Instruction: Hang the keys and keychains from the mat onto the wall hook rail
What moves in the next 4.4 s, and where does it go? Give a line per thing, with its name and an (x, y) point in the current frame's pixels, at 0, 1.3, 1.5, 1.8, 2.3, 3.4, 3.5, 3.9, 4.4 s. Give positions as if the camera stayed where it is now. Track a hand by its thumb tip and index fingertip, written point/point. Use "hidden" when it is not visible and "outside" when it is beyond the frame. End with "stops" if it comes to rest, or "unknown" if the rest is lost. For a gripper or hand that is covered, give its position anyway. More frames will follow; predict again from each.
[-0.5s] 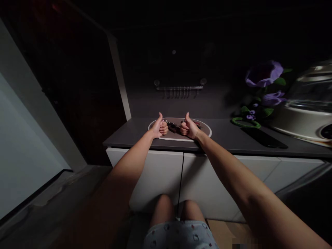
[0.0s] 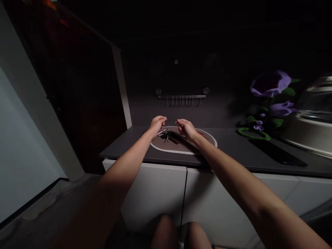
keychain with pink loop strap: (163, 132) (168, 129) (170, 125) (171, 124) (171, 127) (169, 124) (168, 121) (165, 108) (164, 108)
left hand: (166, 118)/(166, 121) (168, 124)/(169, 125) (169, 122)/(170, 121) (170, 122)/(171, 121) (171, 123)/(171, 121) (167, 117)/(168, 117) (164, 115)/(166, 116) (156, 114)/(159, 115) (155, 114)/(158, 115)
right hand: (178, 120)/(177, 123) (174, 125)/(172, 123) (174, 123)/(172, 121) (173, 121)/(171, 121) (174, 120)/(173, 121) (170, 116)/(172, 118) (170, 113)/(171, 115) (168, 102)/(169, 105) (167, 102)/(167, 104)

